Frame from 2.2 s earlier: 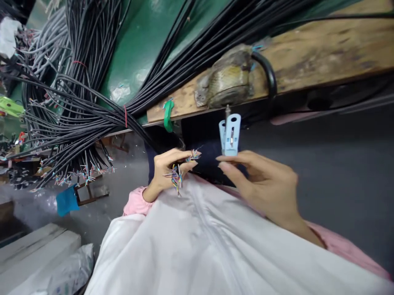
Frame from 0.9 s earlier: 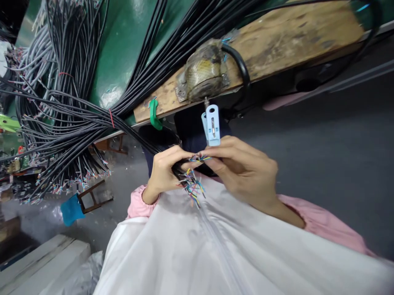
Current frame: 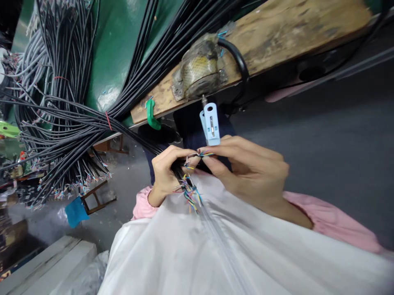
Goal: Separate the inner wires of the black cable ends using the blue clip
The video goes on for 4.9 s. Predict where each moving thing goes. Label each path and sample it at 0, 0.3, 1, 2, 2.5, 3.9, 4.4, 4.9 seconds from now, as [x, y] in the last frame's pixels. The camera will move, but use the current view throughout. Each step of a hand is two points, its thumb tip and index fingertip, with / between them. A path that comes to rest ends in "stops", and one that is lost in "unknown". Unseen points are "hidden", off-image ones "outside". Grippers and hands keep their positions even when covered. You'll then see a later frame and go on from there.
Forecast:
left hand: [208, 164]/[201, 158] [204, 161]/[198, 158] [205, 159]/[196, 152] [203, 164]/[200, 151] [209, 163]/[202, 156] [227, 158]/[205, 159] [205, 171]/[213, 156] [195, 167]/[198, 153]
right hand: [202, 157]/[195, 158] [205, 151]/[200, 159] [200, 147]/[197, 156] [206, 152]/[202, 160] [208, 151]/[200, 158] [221, 96]/[197, 132] unknown

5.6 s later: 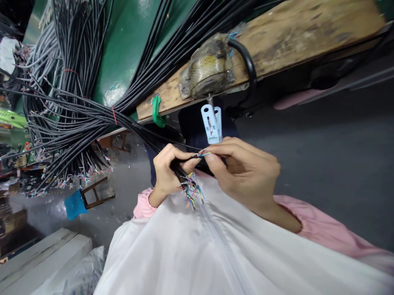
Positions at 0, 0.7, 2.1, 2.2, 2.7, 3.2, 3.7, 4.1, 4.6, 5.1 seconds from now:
left hand: [207, 159]/[195, 161] [208, 151]/[197, 153] [215, 162]/[204, 163] [216, 161]/[205, 161] [228, 149]/[209, 154] [175, 166]/[177, 163] [191, 158]/[190, 157] [197, 163]/[195, 165] [202, 162]/[198, 146] [200, 174]/[203, 171]
right hand: [203, 151]/[199, 158] [208, 144]/[206, 151] [221, 126]/[213, 141] [222, 114]/[203, 135] [223, 102]/[188, 131] [184, 150]/[186, 157] [196, 154]/[192, 157] [195, 159]/[189, 151] [195, 151]/[193, 158] [206, 148]/[201, 154]

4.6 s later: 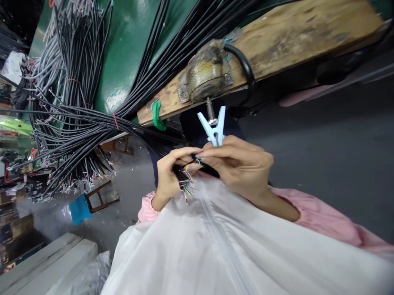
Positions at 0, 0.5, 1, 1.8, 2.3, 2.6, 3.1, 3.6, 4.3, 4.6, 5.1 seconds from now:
left hand: [205, 166]/[200, 150] [203, 178]/[206, 174] [203, 177]/[199, 170] [219, 175]/[205, 172] [226, 156]/[207, 161] [235, 153]/[209, 159] [213, 162]/[207, 157] [200, 159]/[192, 161] [202, 164]/[200, 169] [208, 166]/[202, 162] [220, 196]/[238, 186]
right hand: [197, 154]/[196, 162] [208, 151]/[203, 158] [204, 158]/[198, 166] [224, 123]/[208, 143] [218, 110]/[203, 131] [220, 108]/[204, 134] [219, 129]/[210, 144] [194, 160]/[193, 154] [203, 157]/[196, 162] [211, 156]/[203, 163] [221, 180]/[237, 192]

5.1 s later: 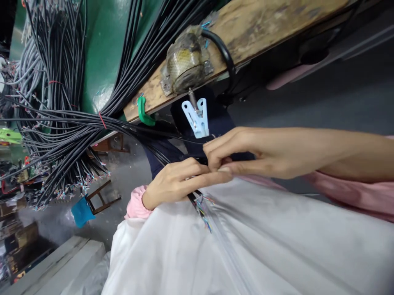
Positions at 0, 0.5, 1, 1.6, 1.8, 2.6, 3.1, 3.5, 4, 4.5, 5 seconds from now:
left hand: [210, 188]/[227, 176] [200, 192]/[202, 187] [195, 179]/[189, 167] [192, 176]/[181, 162] [202, 177]/[190, 163] [211, 166]/[196, 162] [224, 149]/[197, 152] [213, 161]/[200, 155] [172, 152]/[176, 148] [193, 151]/[188, 153] [189, 150]/[186, 149]
right hand: [208, 172]/[226, 182] [201, 162]/[195, 170] [200, 163]/[195, 171] [202, 160]/[194, 173] [202, 156]/[197, 169] [207, 112]/[189, 133] [208, 88]/[184, 130] [222, 121]/[205, 139] [186, 149]/[184, 154] [185, 143]/[191, 151] [190, 143]/[193, 147]

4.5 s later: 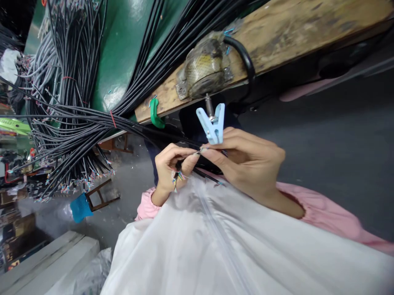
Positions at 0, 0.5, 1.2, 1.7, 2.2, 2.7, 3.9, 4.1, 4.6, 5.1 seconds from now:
left hand: [205, 156]/[197, 158] [200, 155]/[195, 154] [205, 166]/[208, 173] [220, 174]/[208, 173] [207, 157]/[199, 163] [207, 160]/[205, 170] [208, 165]/[199, 169] [206, 162]/[199, 168] [214, 171]/[205, 169] [225, 157]/[207, 157]
right hand: [198, 147]/[203, 157] [203, 148]/[203, 152] [211, 149]/[210, 154] [217, 149]/[220, 160] unknown

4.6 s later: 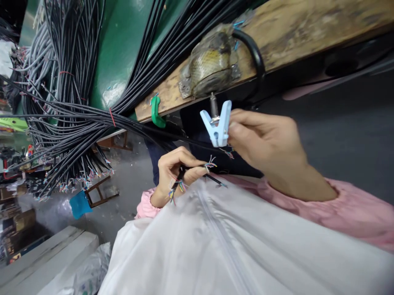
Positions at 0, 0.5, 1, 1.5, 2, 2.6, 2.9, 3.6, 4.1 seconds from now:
left hand: [217, 174]/[206, 171] [229, 161]/[209, 159] [206, 173]/[203, 160] [178, 163]/[173, 161] [209, 162]/[193, 159] [227, 171]/[200, 166] [223, 169]/[195, 166] [217, 164]/[202, 152] [218, 168]/[213, 153]
right hand: [225, 128]/[212, 139] [226, 99]/[201, 134] [224, 141]/[211, 152] [193, 174]/[186, 180] [196, 161]/[195, 157] [210, 147]/[215, 156] [202, 152]/[202, 156] [217, 149]/[215, 157] [204, 156]/[204, 159]

